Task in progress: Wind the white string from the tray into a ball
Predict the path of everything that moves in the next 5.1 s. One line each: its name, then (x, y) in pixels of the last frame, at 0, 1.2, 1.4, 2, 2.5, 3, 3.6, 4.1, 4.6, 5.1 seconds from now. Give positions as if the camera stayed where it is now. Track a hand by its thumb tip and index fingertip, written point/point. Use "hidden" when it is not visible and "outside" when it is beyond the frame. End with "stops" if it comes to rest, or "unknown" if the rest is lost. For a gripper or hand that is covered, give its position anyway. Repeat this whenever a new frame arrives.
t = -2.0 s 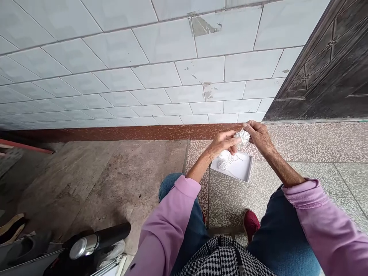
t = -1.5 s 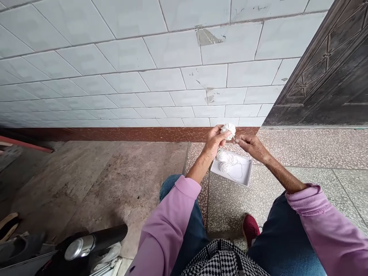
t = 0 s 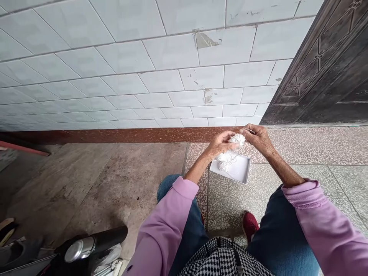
white string ball: (237, 141) (228, 135) (232, 138) (227, 134) (226, 134) (226, 156) (233, 134) (252, 125) (242, 129) (240, 127)
left hand: (240, 146)/(237, 139) (233, 137)/(229, 131) (234, 138)/(232, 133) (230, 139)/(227, 131) (226, 138)/(221, 129) (226, 161)/(226, 149) (239, 140)/(235, 130) (255, 128)/(252, 121) (246, 135)/(247, 128) (239, 127)/(242, 125)
right hand: (238, 130)/(245, 137) (235, 133)/(238, 142) (238, 129)/(241, 138) (229, 141)/(232, 148) (228, 137)/(233, 143) (232, 147)/(238, 154) (238, 145)/(238, 152) (255, 128)/(256, 138) (248, 127)/(250, 135) (242, 116)/(247, 125)

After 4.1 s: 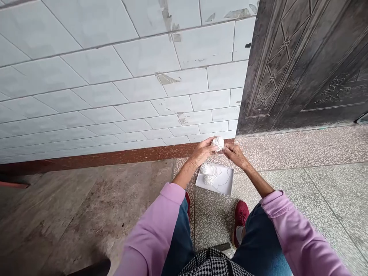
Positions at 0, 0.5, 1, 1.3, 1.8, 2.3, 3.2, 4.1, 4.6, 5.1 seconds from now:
white string ball: (218, 143) (213, 146) (207, 147) (207, 148) (211, 141) (211, 147) (210, 141) (208, 140) (215, 148) (216, 144)
left hand: (219, 147)/(220, 139) (217, 152)/(218, 145) (205, 148)/(211, 144) (208, 147)/(209, 143) (210, 141)/(210, 141) (216, 150)/(214, 146) (212, 145)/(209, 138) (212, 143)/(207, 137) (214, 147)/(218, 146) (215, 144)/(218, 142)
right hand: (220, 146)/(225, 153) (216, 145)/(219, 152) (205, 138)/(214, 144) (208, 140)/(216, 147) (210, 143)/(217, 152) (215, 142)/(220, 150) (209, 150)/(213, 157) (208, 151)/(212, 158) (217, 139)/(223, 147) (220, 137)/(226, 145)

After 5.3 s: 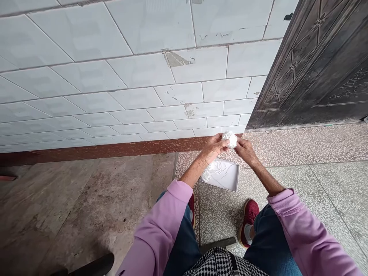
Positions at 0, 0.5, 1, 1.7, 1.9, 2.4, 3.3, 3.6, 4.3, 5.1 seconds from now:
white string ball: (229, 140) (225, 142) (233, 141) (197, 122) (170, 120) (160, 126) (226, 146) (230, 148) (223, 140) (228, 142)
left hand: (230, 141)/(228, 137) (226, 148)/(227, 143) (232, 145)/(233, 138) (195, 123)/(192, 117) (170, 119)/(166, 116) (159, 126)/(156, 124) (228, 148)/(228, 142) (232, 153)/(231, 141) (226, 146)/(222, 135) (231, 142)/(224, 137)
right hand: (229, 140)/(232, 147) (231, 140)/(234, 148) (233, 137)/(239, 146) (228, 142)/(230, 150) (236, 141)/(239, 147) (259, 143)/(260, 146) (233, 138)/(235, 146) (229, 141)/(233, 149) unknown

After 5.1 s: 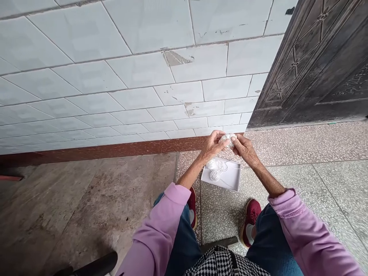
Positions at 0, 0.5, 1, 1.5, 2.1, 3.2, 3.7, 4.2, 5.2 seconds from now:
white string ball: (229, 141) (229, 141) (220, 139) (227, 139) (230, 155) (234, 151) (221, 134) (232, 147) (160, 119)
left hand: (232, 141)/(225, 136) (231, 138)/(227, 139) (226, 139)/(218, 137) (226, 139)/(222, 135) (230, 159)/(233, 153) (233, 154)/(236, 149) (222, 135)/(217, 130) (231, 149)/(232, 142) (158, 119)/(156, 120)
right hand: (230, 136)/(231, 144) (231, 136)/(232, 141) (222, 150)/(227, 157) (229, 141)/(233, 150) (235, 140)/(243, 149) (236, 139)/(243, 148) (223, 148)/(231, 157) (236, 139)/(242, 145) unknown

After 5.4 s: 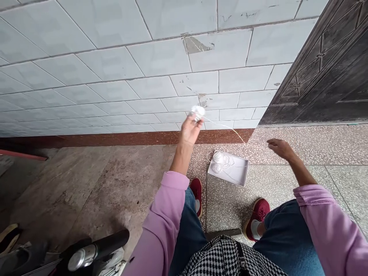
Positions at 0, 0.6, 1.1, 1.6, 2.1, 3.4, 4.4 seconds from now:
white string ball: (198, 113) (233, 129) (244, 134) (240, 138) (248, 139) (247, 135) (214, 127)
left hand: (195, 114)/(193, 111) (237, 134)/(233, 125) (244, 138)/(240, 129) (244, 144)/(243, 133) (248, 147)/(249, 133) (247, 139)/(248, 130) (215, 128)/(213, 121)
right hand: (268, 144)/(266, 143) (241, 137)/(239, 143) (244, 136)/(245, 144) (251, 132)/(249, 140) (250, 131)/(255, 140) (253, 132)/(254, 141) (295, 145)/(300, 150)

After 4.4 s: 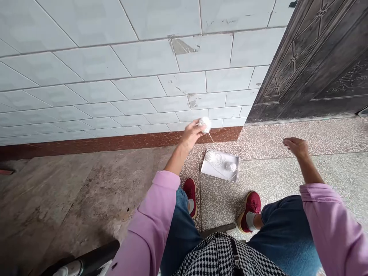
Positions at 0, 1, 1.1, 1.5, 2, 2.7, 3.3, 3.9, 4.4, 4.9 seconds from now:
white string ball: (204, 125) (235, 143) (237, 143) (234, 135) (231, 131) (223, 127) (234, 138) (225, 133) (237, 133) (225, 132)
left hand: (205, 126)/(202, 120) (235, 144)/(236, 141) (237, 144)/(237, 140) (235, 138)/(231, 130) (233, 130)/(231, 130) (227, 126)/(223, 126) (237, 138)/(235, 135) (229, 137)/(225, 129) (237, 135)/(232, 130) (228, 137)/(225, 129)
right hand: (277, 138)/(282, 142) (241, 130)/(245, 139) (240, 130)/(245, 140) (237, 132)/(237, 138) (229, 135)/(228, 134) (226, 140)/(224, 146) (239, 128)/(243, 138) (229, 138)/(229, 146) (236, 132)/(240, 140) (230, 140)/(231, 148)

